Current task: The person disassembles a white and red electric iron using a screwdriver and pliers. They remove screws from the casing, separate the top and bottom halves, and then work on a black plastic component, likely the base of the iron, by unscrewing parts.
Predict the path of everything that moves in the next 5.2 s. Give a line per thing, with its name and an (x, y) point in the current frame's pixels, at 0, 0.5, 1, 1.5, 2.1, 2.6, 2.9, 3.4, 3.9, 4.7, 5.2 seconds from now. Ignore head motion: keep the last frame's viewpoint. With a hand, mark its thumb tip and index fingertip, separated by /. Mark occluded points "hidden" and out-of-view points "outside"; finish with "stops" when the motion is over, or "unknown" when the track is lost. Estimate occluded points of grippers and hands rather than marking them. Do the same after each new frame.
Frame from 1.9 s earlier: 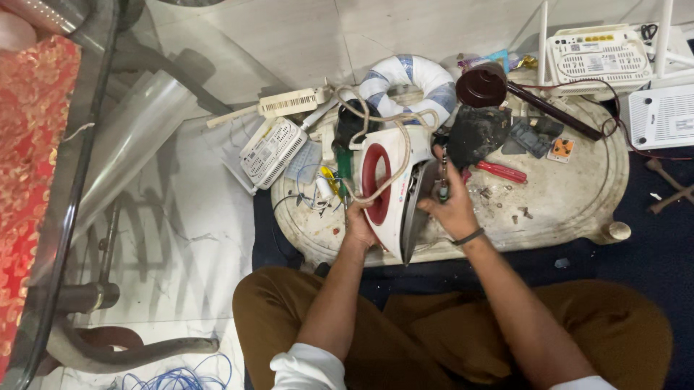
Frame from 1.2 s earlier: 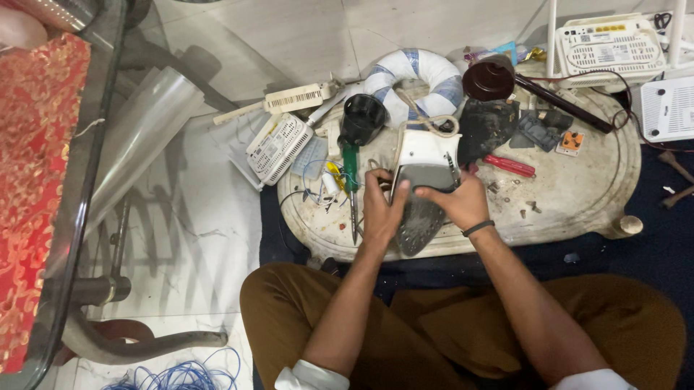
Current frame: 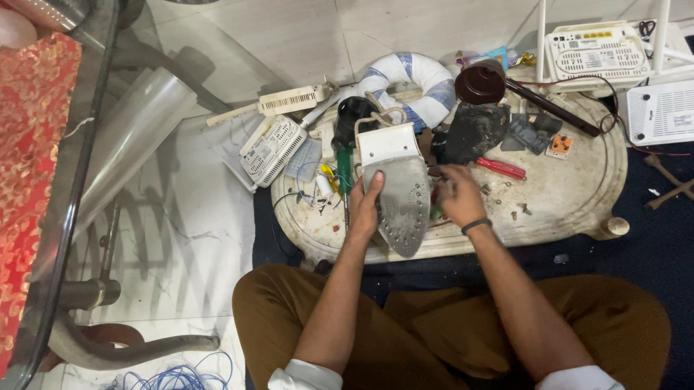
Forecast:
white and red electric iron: (397, 186) (400, 186) (396, 187) (397, 185) (398, 184) (397, 184) (399, 185) (407, 190) (389, 184) (256, 217) (276, 215)
long red-handled screwdriver: (499, 168) (479, 174) (483, 188) (505, 175) (483, 168) (521, 179) (527, 181) (496, 182) (421, 190) (266, 206) (291, 209)
small light-green screwdriver: (436, 210) hidden hidden hidden hidden hidden hidden hidden hidden (360, 202) (360, 202)
black cloth rag: (476, 131) (476, 131) (474, 153) (463, 147) (430, 166) stops
left hand: (378, 175)/(381, 171) (384, 172)/(380, 164) (381, 172)/(378, 162) (382, 172)/(380, 162) (384, 171)/(381, 160) (381, 171)/(381, 165) (383, 172)/(384, 164) (392, 180)/(392, 172) (369, 181)/(374, 174) (223, 222)/(241, 208) (244, 215)/(259, 202)
right hand: (446, 184)/(444, 167) (484, 182)/(485, 170) (482, 189)/(486, 186) (515, 179)/(515, 172) (487, 182)/(481, 156) (535, 189)/(526, 164) (557, 186)/(533, 166) (521, 178)/(516, 165) (442, 172)/(446, 157) (281, 216)/(284, 192) (297, 220)/(299, 186)

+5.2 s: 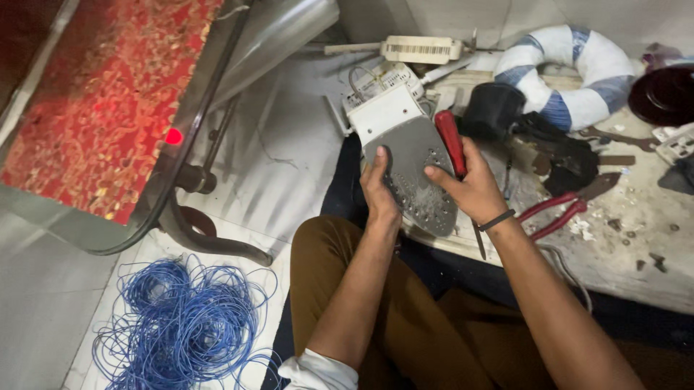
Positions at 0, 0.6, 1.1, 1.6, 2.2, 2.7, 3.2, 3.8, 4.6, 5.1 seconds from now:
white and red electric iron: (407, 160) (517, 177) (547, 186) (542, 189) (536, 183) (544, 188) (549, 189) stops
long red-handled screwdriver: (455, 157) (573, 195) (590, 213) outside outside outside outside outside outside outside
left hand: (378, 148)/(391, 142) (495, 159)/(500, 153) (537, 184)/(536, 164) (531, 174)/(530, 165) (522, 172)/(522, 162) (533, 177)/(530, 167) (535, 181)/(533, 168) stops
right hand: (428, 173)/(441, 140) (530, 204)/(557, 173) (545, 219)/(577, 185) outside outside (690, 206)/outside (677, 202)/(689, 201) (687, 206)/outside outside outside

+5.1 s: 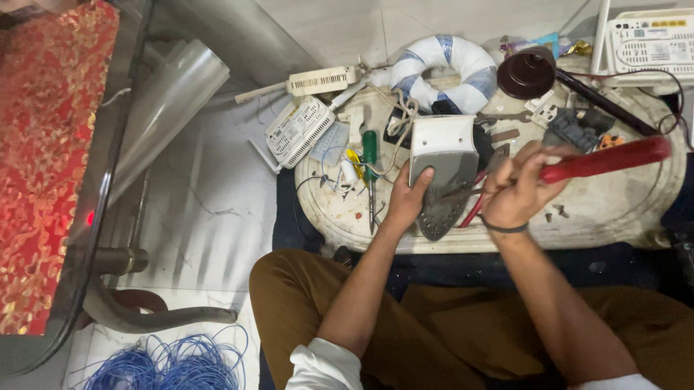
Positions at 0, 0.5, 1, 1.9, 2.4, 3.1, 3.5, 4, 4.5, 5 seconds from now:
white and red electric iron: (444, 173) (445, 174) (438, 174) (392, 153) (395, 156) (393, 152) (398, 150) (398, 150) (401, 150) (410, 154)
long red-handled screwdriver: (569, 169) (572, 170) (571, 151) (508, 152) (512, 152) (512, 222) (509, 238) (505, 244) (512, 246) (503, 243)
left hand: (431, 172)/(426, 160) (431, 173)/(426, 157) (421, 171)/(419, 159) (374, 158)/(375, 147) (372, 158)/(376, 149) (372, 156)/(377, 146) (380, 155)/(379, 147) (398, 160)/(391, 148) (396, 159)/(387, 147) (410, 166)/(401, 156)
right hand: (533, 158)/(543, 151) (544, 157)/(549, 151) (547, 146)/(554, 135) (492, 175)/(500, 170) (455, 199)/(451, 196) (453, 192)/(425, 173) (444, 196)/(421, 179) (440, 191)/(422, 174) (443, 196)/(427, 180) (440, 190)/(427, 175)

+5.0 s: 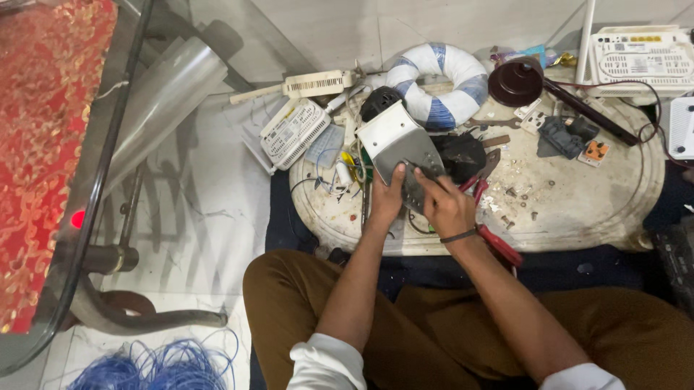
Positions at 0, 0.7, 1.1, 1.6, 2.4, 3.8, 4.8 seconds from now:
right hand: (430, 187)/(418, 172) (430, 189)/(417, 172) (431, 189)/(419, 172) (433, 185)/(420, 169) (430, 189)/(417, 172) (441, 184)/(426, 159) (439, 186)/(423, 164)

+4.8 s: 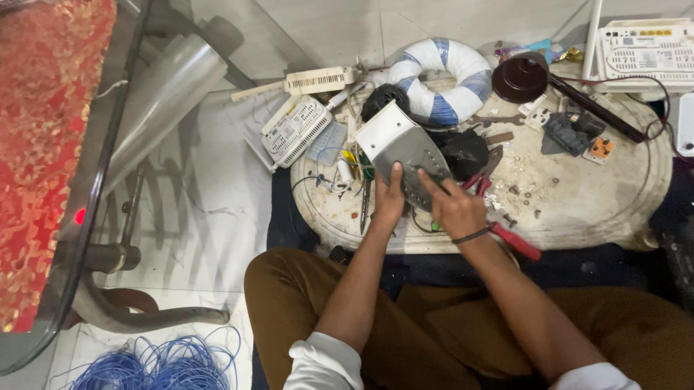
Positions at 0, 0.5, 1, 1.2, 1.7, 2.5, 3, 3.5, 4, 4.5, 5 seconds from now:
white and red electric iron: (401, 153) (400, 154) (393, 144) (391, 141) (346, 152) (325, 171) (316, 168) (324, 175) stops
long red-handled screwdriver: (503, 233) (501, 237) (505, 235) (505, 236) (503, 234) (504, 227) (509, 224) (524, 191) (493, 112) (502, 117) (502, 117)
left hand: (397, 166)/(392, 157) (397, 167)/(393, 155) (407, 172)/(378, 150) (409, 177)/(373, 146) (346, 186)/(347, 146) (338, 189)/(326, 162) (327, 180)/(306, 157) (423, 184)/(383, 161) (457, 185)/(448, 165) (448, 173)/(430, 161) (539, 172)/(538, 163)
right hand: (442, 189)/(425, 166) (444, 183)/(431, 161) (447, 172)/(447, 151) (448, 173)/(446, 151) (446, 168)/(446, 146) (440, 181)/(431, 156) (448, 181)/(437, 157) (455, 178)/(431, 157) (469, 173)/(457, 165) (465, 175)/(459, 155) (580, 184)/(582, 165)

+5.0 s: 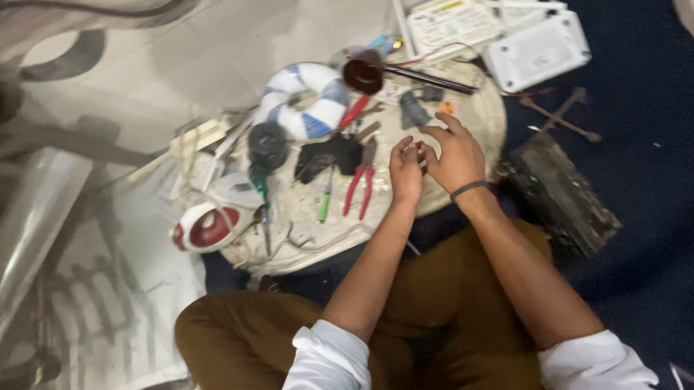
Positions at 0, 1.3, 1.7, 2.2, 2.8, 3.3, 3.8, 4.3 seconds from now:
black and grey metal box unit: (562, 195) (561, 200) (548, 193) (511, 158) (357, 153) (311, 180) (309, 188) (319, 184)
left hand: (413, 146)/(413, 138) (516, 166)/(491, 162) (501, 162)/(478, 153) (456, 136)/(444, 127) (312, 157)/(311, 157) (284, 173)/(271, 174) (278, 182)/(269, 164) (278, 179)/(271, 170)
right hand: (428, 148)/(423, 132) (527, 157)/(530, 148) (519, 152)/(526, 140) (475, 145)/(483, 115) (332, 196)/(326, 155) (328, 208)/(307, 175) (331, 196)/(311, 166) (351, 178)/(356, 138)

